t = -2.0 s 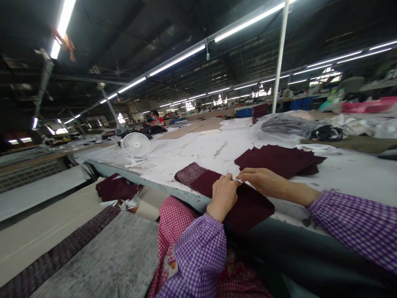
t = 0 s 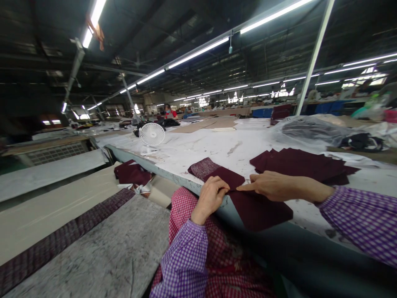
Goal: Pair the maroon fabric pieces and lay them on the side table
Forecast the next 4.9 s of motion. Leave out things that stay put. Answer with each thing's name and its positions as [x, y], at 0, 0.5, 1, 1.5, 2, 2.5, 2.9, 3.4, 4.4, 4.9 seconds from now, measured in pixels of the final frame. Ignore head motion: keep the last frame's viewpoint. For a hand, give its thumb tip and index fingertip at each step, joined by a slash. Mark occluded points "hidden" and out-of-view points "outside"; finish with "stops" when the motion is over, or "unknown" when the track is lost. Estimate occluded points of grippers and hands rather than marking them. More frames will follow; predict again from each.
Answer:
maroon fabric piece: [260, 209] [260, 209] [283, 169] [306, 164] stops
maroon fabric piece: [228, 176] [228, 176] [228, 176] [229, 177] [179, 161] [191, 186] [215, 174] [247, 190] [262, 203] [262, 203]
left hand: [226, 188]/[231, 191] [225, 185]/[227, 185] [229, 191]/[229, 191] [217, 179]/[219, 182] [168, 173]/[168, 174] [187, 166]/[191, 166] [189, 166]/[193, 163] [200, 166]/[205, 162] [249, 181]/[252, 183] [248, 183]/[254, 186]
right hand: [260, 187]/[237, 190] [252, 186]/[230, 187] [276, 157]/[272, 156] [261, 158]/[259, 162] [222, 182]/[219, 177] [246, 192]/[248, 229] [240, 170]/[217, 193] [244, 180]/[233, 165] [258, 178]/[257, 182] [260, 178]/[258, 183]

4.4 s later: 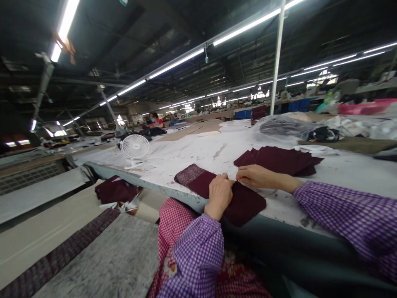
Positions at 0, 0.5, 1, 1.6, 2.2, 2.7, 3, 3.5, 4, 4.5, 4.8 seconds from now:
maroon fabric piece: [243, 204] [243, 204] [242, 205] [239, 206] [238, 206] [247, 183] [274, 164] [276, 160] stops
maroon fabric piece: [203, 183] [203, 183] [203, 183] [203, 183] [203, 183] [203, 183] [203, 183] [198, 184] [146, 185] [217, 187] [231, 205]
left hand: [233, 183]/[236, 184] [232, 185]/[238, 187] [224, 187]/[228, 189] [216, 190]/[219, 193] [208, 193]/[212, 196] [216, 199]/[213, 193] [211, 196]/[212, 195] [196, 182]/[196, 184] [137, 189]/[134, 186] [220, 196]/[221, 200] [216, 177]/[218, 176]
right hand: [241, 179]/[240, 183] [242, 178]/[241, 184] [240, 183]/[235, 187] [239, 185]/[221, 190] [236, 184]/[215, 193] [238, 170]/[238, 172] [264, 148]/[265, 142] [206, 179]/[213, 183] [206, 186]/[204, 182] [221, 167]/[217, 167] [235, 189]/[224, 173]

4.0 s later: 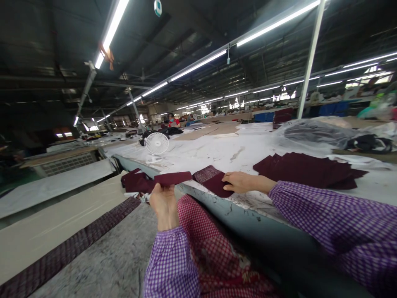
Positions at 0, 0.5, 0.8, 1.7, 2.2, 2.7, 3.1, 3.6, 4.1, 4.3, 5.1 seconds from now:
maroon fabric piece: [172, 179] [248, 187] [258, 207] [264, 209] [263, 208] [261, 208] [258, 208] [257, 209] [258, 209] [258, 209] [299, 171]
left hand: [160, 182]/[159, 180] [241, 198]/[242, 203] [237, 179]/[238, 179] [251, 188]/[257, 189] [250, 188]/[258, 190] [242, 189]/[248, 190] [234, 190]/[238, 193] [226, 191]/[229, 195] [227, 191]/[231, 193] [224, 186]/[227, 187] [233, 190]/[232, 189]
right hand: [224, 188]/[221, 183] [243, 170]/[237, 170] [257, 194]/[244, 177] [262, 184]/[261, 187] [265, 187]/[261, 189] [260, 187]/[255, 191] [264, 189]/[247, 191] [256, 188]/[238, 192] [254, 186]/[233, 192] [249, 190]/[232, 190] [294, 159]/[292, 156]

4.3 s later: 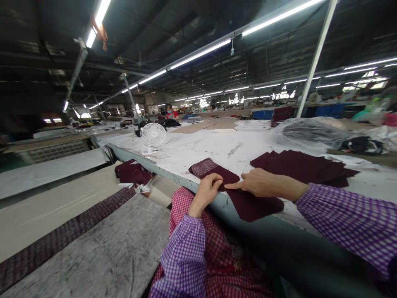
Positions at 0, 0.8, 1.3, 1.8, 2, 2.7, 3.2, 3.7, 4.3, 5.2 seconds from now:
maroon fabric piece: [255, 203] [295, 168] [305, 165] stops
maroon fabric piece: [226, 175] [226, 175] [228, 175] [162, 174] [176, 166] [263, 201] [266, 205] [266, 205] [265, 206] [258, 206]
left hand: [221, 180]/[225, 181] [231, 184]/[229, 183] [216, 177]/[220, 179] [159, 171]/[161, 170] [173, 168]/[173, 169] [242, 177]/[241, 172] [249, 183]/[252, 185] [251, 183]/[254, 185] [251, 185]/[256, 188] [235, 185]/[237, 189]
right hand: [246, 184]/[229, 184] [292, 157]/[290, 154] [233, 170]/[232, 174] [219, 181]/[215, 176] [218, 177]/[216, 173] [257, 188]/[245, 172] [263, 178]/[260, 181] [262, 181]/[261, 184] [266, 179]/[261, 184] [258, 184]/[244, 189]

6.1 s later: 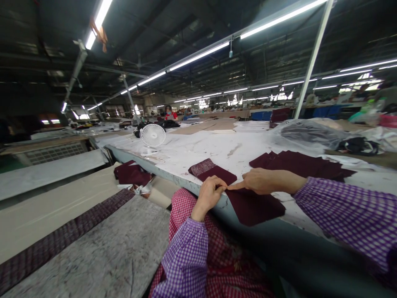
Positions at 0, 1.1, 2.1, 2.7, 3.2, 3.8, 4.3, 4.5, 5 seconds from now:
maroon fabric piece: [256, 206] [290, 169] [305, 166] stops
maroon fabric piece: [223, 175] [223, 175] [227, 173] [222, 174] [157, 168] [205, 174] [277, 198] [268, 198] [277, 205]
left hand: [223, 184]/[227, 187] [228, 182]/[226, 180] [218, 177]/[222, 178] [218, 172]/[218, 169] [152, 176]/[152, 172] [189, 171]/[190, 173] [239, 178]/[238, 182] [236, 171]/[237, 177] [252, 184]/[255, 185]
right hand: [252, 183]/[232, 189] [275, 155]/[272, 150] [235, 163]/[231, 167] [225, 172]/[216, 172] [215, 178]/[214, 175] [231, 165]/[233, 182] [245, 181]/[239, 167] unknown

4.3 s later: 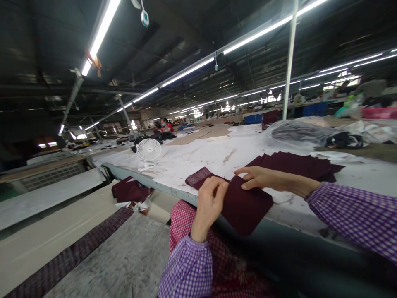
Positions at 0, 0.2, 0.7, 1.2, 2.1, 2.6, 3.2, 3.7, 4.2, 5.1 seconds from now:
maroon fabric piece: [245, 205] [248, 205] [257, 212] [256, 213] [257, 213] [255, 214] [253, 214] [253, 213] [253, 213] [285, 167]
left hand: [230, 185]/[231, 189] [230, 178]/[231, 183] [248, 189]/[250, 190] [249, 189]/[252, 190] [249, 190]/[255, 192] [233, 192]/[235, 197] [226, 194]/[228, 196] [222, 194]/[225, 197] [216, 188]/[218, 186] [219, 186]/[220, 187]

